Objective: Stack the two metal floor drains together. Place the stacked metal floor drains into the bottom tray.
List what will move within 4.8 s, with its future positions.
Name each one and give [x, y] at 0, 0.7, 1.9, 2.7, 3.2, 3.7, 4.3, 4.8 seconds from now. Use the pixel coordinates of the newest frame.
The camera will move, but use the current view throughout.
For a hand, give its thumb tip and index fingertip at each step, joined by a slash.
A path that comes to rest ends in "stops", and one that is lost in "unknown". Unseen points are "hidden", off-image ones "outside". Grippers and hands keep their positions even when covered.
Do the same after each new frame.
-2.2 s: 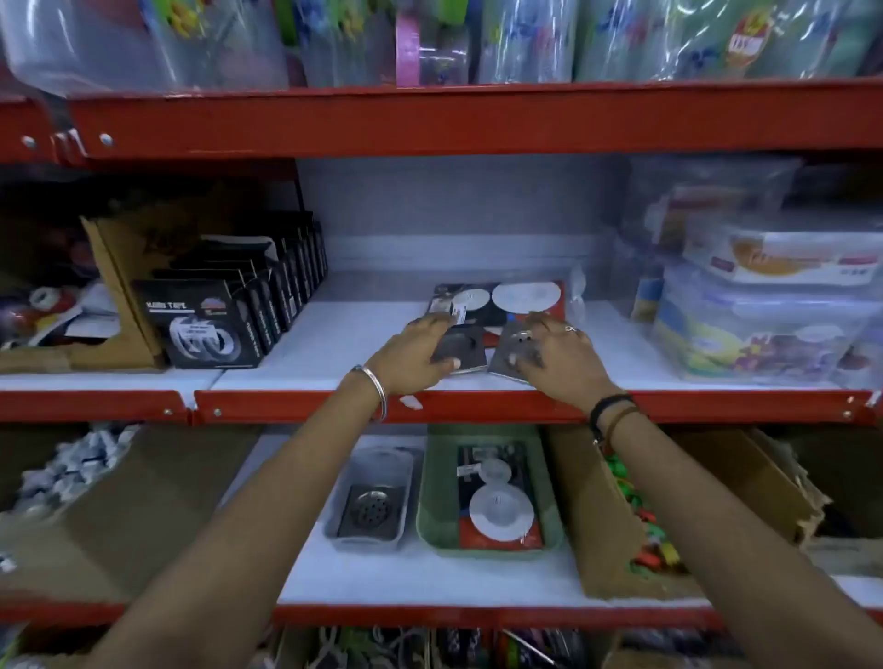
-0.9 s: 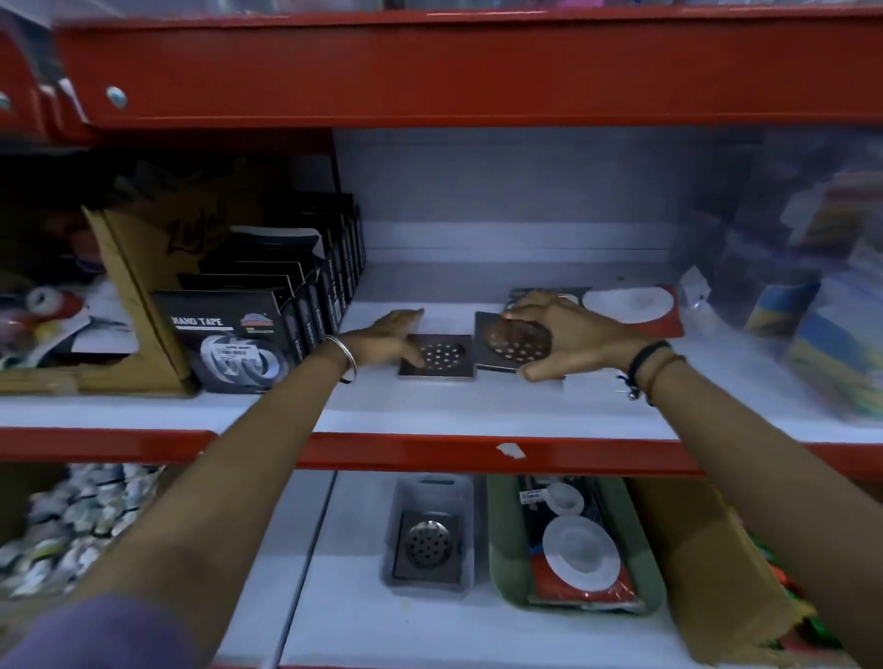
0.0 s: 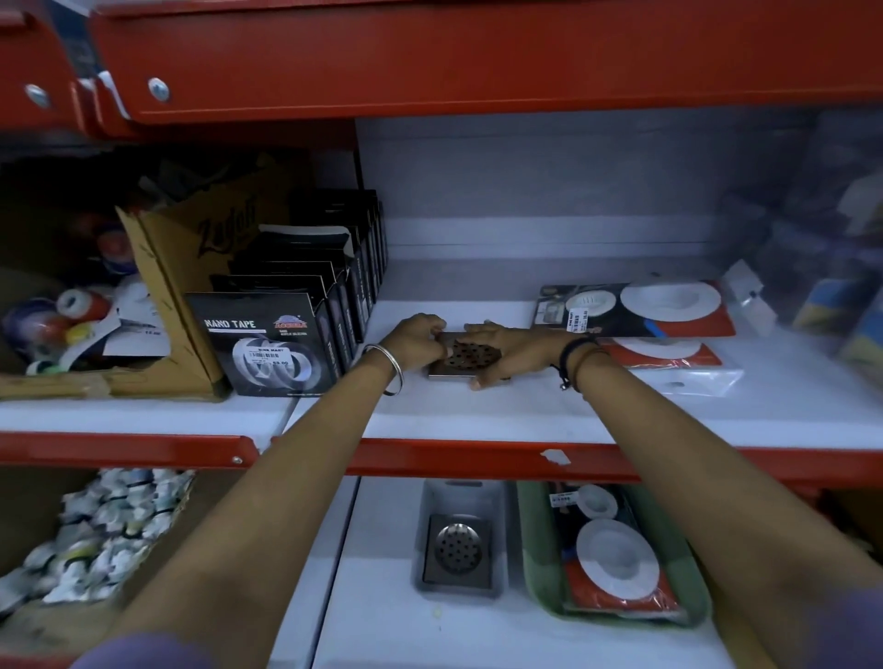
square metal floor drain: [466, 356] [471, 355] [471, 355] [471, 355] [467, 353] [489, 385] [450, 530] [446, 549]
white round strainer package: [635, 308] [641, 302] [653, 347] [672, 356] stops
left hand: [446, 351]/[442, 337] [632, 316]/[626, 334] [623, 349]/[599, 360] [430, 386]/[396, 348] [405, 401]/[393, 358] [411, 388]/[382, 340] [407, 406]/[382, 350] [402, 409]/[382, 353]
right hand: [469, 387]/[457, 334] [706, 337]/[697, 298] [689, 348]/[706, 356] [497, 341]/[517, 294] [461, 382]/[458, 321] [473, 458]/[454, 347] [453, 574]/[450, 505] [453, 583]/[452, 526]

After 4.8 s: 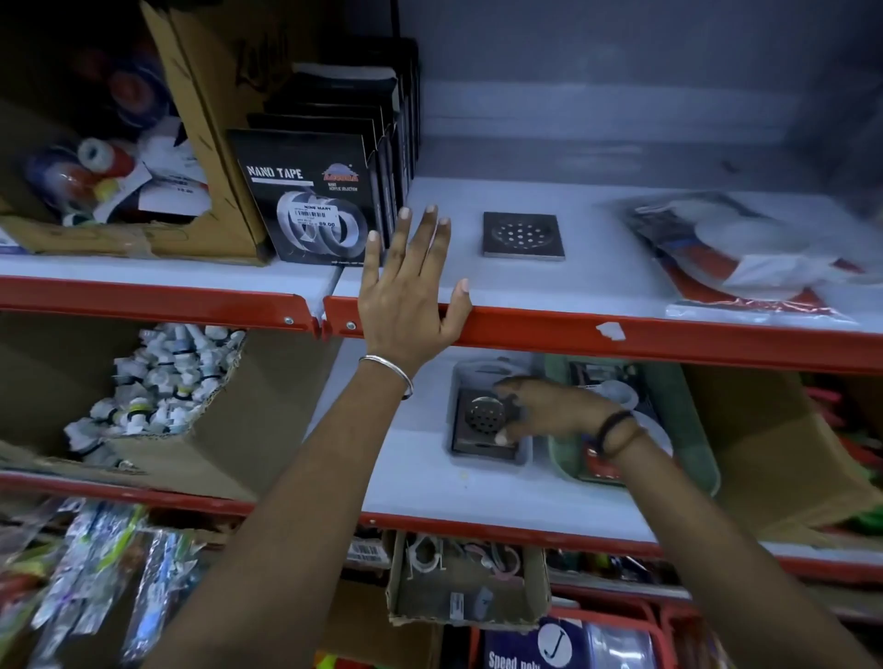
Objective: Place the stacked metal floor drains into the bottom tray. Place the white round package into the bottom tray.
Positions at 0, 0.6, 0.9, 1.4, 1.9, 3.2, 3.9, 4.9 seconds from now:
square metal floor drain: [523, 234] [523, 232] [525, 238] [553, 442] [480, 412] hidden hidden [511, 431]
white round strainer package: [731, 246] [731, 246] [731, 246] [731, 246] [731, 246] [736, 238] [772, 364] [642, 437]
left hand: [456, 276]/[436, 217] [458, 279]/[437, 220] [459, 277]/[430, 216] [447, 283]/[431, 214] [445, 282]/[431, 210] [756, 238]/[731, 241] [772, 454]/[695, 387] [647, 486]/[626, 463]
right hand: [492, 443]/[489, 399] [524, 269]/[526, 205] [513, 262]/[548, 239] [558, 485]/[516, 428] [482, 449]/[485, 392] [802, 228]/[811, 232] outside/[868, 433] [698, 475]/[690, 460]

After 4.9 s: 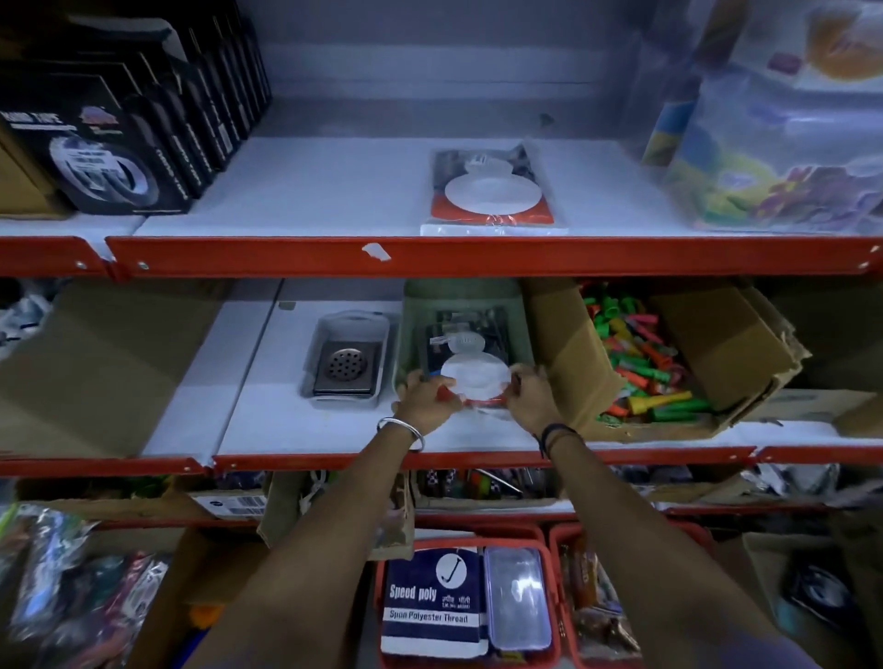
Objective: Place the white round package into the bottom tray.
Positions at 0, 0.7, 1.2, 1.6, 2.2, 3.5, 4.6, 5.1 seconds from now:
white round strainer package: [490, 190] [488, 188] [468, 158] [436, 387] [477, 367] [476, 366] [470, 360] [466, 343]
left hand: [464, 400]/[454, 386] [449, 181]/[408, 189] [432, 179]/[408, 176] [425, 452]/[424, 446] [449, 384]/[445, 362] [340, 388]/[346, 346] [448, 363]/[431, 383] [451, 353]/[450, 351]
right hand: [512, 388]/[510, 378] [522, 172]/[549, 170] [516, 138]/[535, 176] [505, 388]/[517, 407] [520, 368]/[535, 354] [349, 392]/[357, 342] [478, 345]/[498, 363] [469, 342]/[498, 339]

